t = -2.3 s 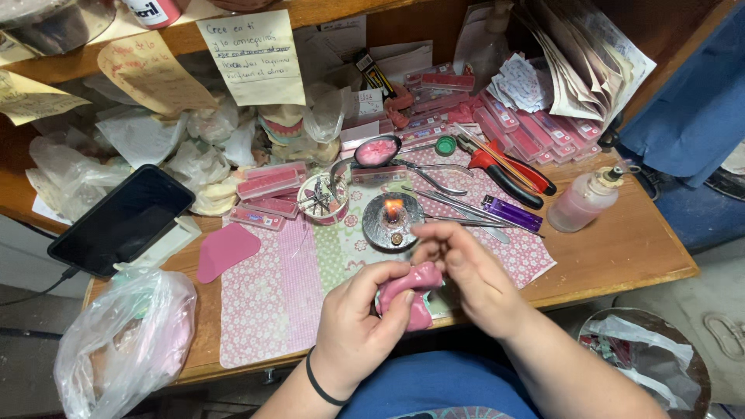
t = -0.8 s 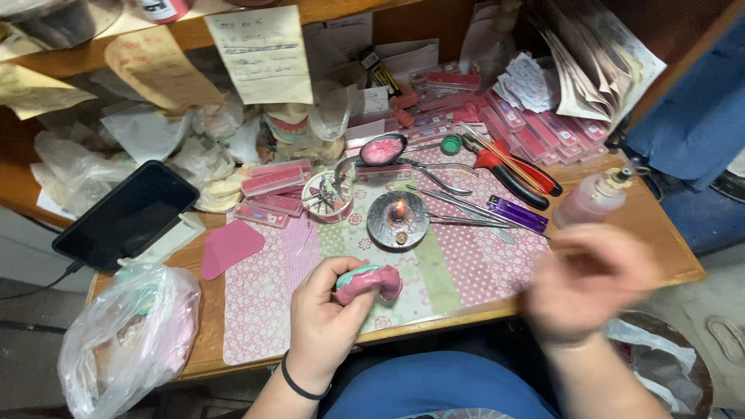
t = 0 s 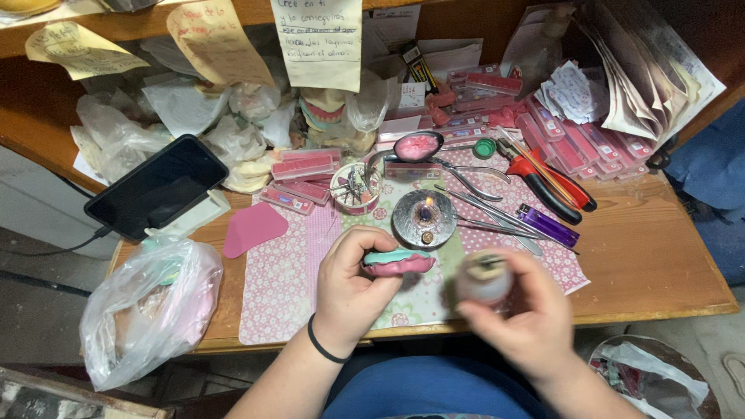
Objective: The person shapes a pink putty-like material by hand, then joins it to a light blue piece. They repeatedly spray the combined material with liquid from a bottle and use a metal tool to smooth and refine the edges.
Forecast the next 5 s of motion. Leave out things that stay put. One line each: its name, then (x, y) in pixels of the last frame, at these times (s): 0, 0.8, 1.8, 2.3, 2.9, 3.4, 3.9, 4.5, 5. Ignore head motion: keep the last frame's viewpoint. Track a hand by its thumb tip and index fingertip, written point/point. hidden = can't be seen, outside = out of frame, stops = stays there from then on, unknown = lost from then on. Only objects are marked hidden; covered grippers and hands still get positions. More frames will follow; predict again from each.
light blue dental cast with pink wax: (397, 262) (392, 257) (402, 262) (404, 266) (403, 267) (409, 269) (409, 268) (411, 274) (411, 277)
plastic nozzle bottle of pink liquid: (485, 280) (461, 285) (634, 215) stops
flat-handled metal scalpel: (519, 240) (519, 240) (519, 240) (519, 240) (529, 250) (537, 260) (543, 241) (525, 287) (510, 286)
left hand: (395, 270)/(390, 251) (392, 263)/(378, 241) (394, 267)/(392, 251) (394, 273)/(395, 253) (392, 276)/(393, 254) (398, 277)/(398, 257) (399, 277)/(402, 255) (408, 275)/(415, 260) (411, 276)/(418, 260)
right hand: (462, 308)/(484, 255) (448, 308)/(467, 257) (609, 254)/(597, 258) (526, 275)/(524, 271) (538, 260)/(537, 255) (560, 298)/(526, 258) (527, 244)/(524, 255) (465, 290)/(470, 282) (458, 298)/(471, 288)

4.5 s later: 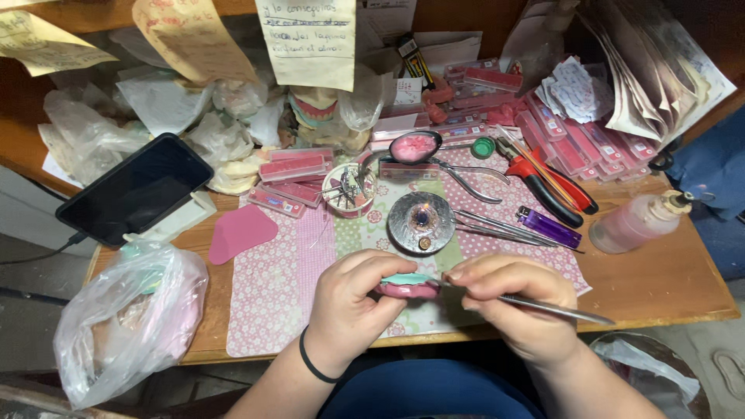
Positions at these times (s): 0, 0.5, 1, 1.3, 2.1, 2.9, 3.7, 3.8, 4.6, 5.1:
light blue dental cast with pink wax: (407, 285) (407, 287) (408, 292) (407, 287) (411, 290) (407, 289) (407, 284) (407, 283) (394, 276) (379, 268)
flat-handled metal scalpel: (530, 304) (514, 302) (512, 306) (509, 325) (531, 314) (512, 323) (510, 319) (509, 317) (493, 339) (521, 317)
left hand: (404, 286)/(412, 270) (407, 286)/(415, 270) (398, 299)/(415, 277) (401, 292)/(409, 271) (416, 296)/(418, 271) (410, 287)/(413, 275) (402, 294)/(403, 269) (400, 289)/(403, 268) (400, 280)/(385, 263) (388, 269)/(371, 256)
right hand: (465, 303)/(471, 295) (458, 311)/(472, 302) (459, 310)/(472, 307) (453, 313)/(466, 311) (468, 309)/(478, 304) (453, 316)/(468, 312) (462, 309)/(478, 306) (462, 308)/(480, 305) (455, 309)/(468, 312) (478, 298)/(494, 297)

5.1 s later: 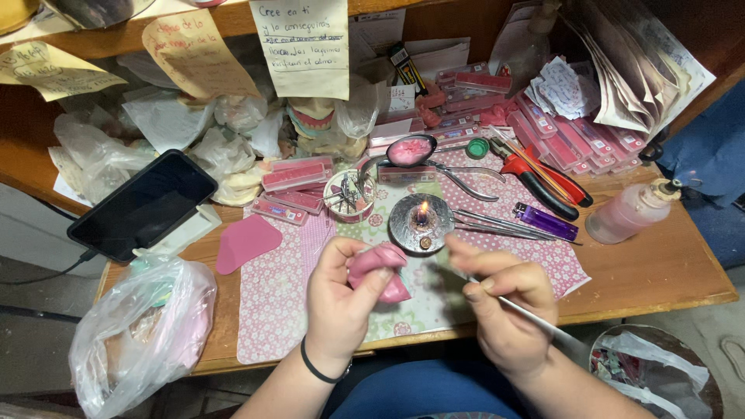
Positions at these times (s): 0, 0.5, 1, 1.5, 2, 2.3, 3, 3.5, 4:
light blue dental cast with pink wax: (378, 270) (404, 280) (410, 290) (426, 292) (395, 281) (393, 277) (399, 292) (413, 294) (424, 300)
flat-handled metal scalpel: (514, 307) (490, 324) (525, 312) (501, 329) (532, 295) (531, 312) (488, 308) (489, 301) (515, 314)
thin pink wax strip: hidden hidden (452, 279) (449, 286) (473, 275) (485, 269) (513, 256) stops
left hand: (387, 271)/(370, 258) (411, 278)/(405, 269) (415, 291)/(415, 273) (413, 289)/(430, 280) (393, 281)/(392, 267) (399, 277)/(372, 270) (399, 285)/(395, 278) (408, 293)/(409, 283) (419, 304)/(423, 286)
right hand: (475, 293)/(489, 291) (440, 287)/(468, 301) (474, 280)/(495, 284) (454, 290)/(485, 306) (518, 263)/(519, 268) (509, 258)/(512, 278) (427, 310)/(460, 291) (432, 295)/(455, 276) (455, 303)/(479, 289)

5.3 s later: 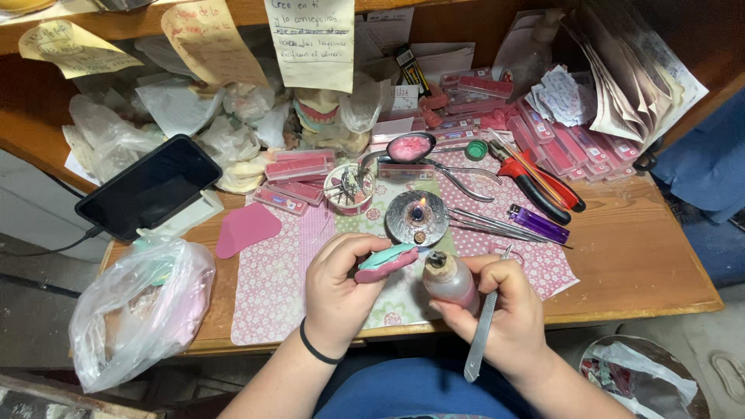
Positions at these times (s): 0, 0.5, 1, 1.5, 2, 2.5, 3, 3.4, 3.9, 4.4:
light blue dental cast with pink wax: (387, 263) (386, 260) (394, 261) (395, 264) (400, 266) (399, 270) (400, 271) (398, 270) (403, 275) (394, 269)
plastic nozzle bottle of pink liquid: (449, 283) (528, 246) (621, 212) (610, 210) stops
flat-handled metal scalpel: (485, 319) (557, 289) (632, 253) (533, 295) (503, 298) (493, 299) (496, 307) (500, 313) (495, 332) (533, 283)
left hand: (396, 258)/(388, 248) (399, 263)/(387, 245) (402, 262)/(396, 237) (386, 272)/(400, 248) (398, 272)/(408, 251) (398, 276)/(409, 256) (397, 276)/(407, 257) (398, 275)/(403, 255) (409, 276)/(411, 259) (393, 274)/(402, 256)
right hand: (437, 307)/(486, 293) (507, 266)/(563, 258) (590, 228)/(652, 225) (500, 277)/(494, 267) (447, 291)/(462, 286) (438, 292)/(454, 290) (442, 294)/(458, 296) (448, 295)/(463, 299) (448, 301)/(459, 305) (492, 267)/(504, 270)

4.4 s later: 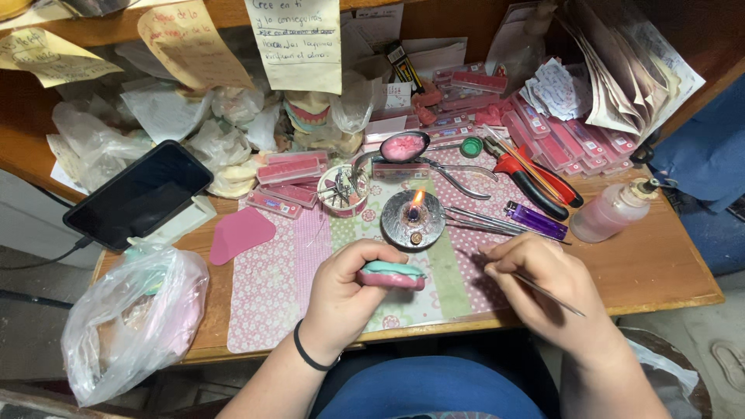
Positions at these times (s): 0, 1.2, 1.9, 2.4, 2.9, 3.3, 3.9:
light blue dental cast with pink wax: (391, 275) (391, 258) (391, 264) (394, 262) (393, 269) (398, 274) (396, 278)
plastic nozzle bottle of pink liquid: (611, 211) (544, 252) (439, 282) (566, 232) (601, 212) stops
flat-handled metal scalpel: (533, 285) (566, 290) (477, 321) (585, 280) (551, 286) (519, 292) (484, 295)
left hand: (391, 280)/(398, 262) (390, 259)/(392, 236) (392, 268)/(364, 223) (391, 264)/(388, 241) (390, 264)/(397, 243) (397, 269)/(406, 248) (399, 269)/(408, 251)
right hand: (491, 270)/(503, 273) (524, 275)/(576, 262) (433, 305)/(481, 298) (545, 252)/(597, 259) (647, 235)/(694, 245) (475, 276)/(469, 264) (438, 288)/(447, 285)

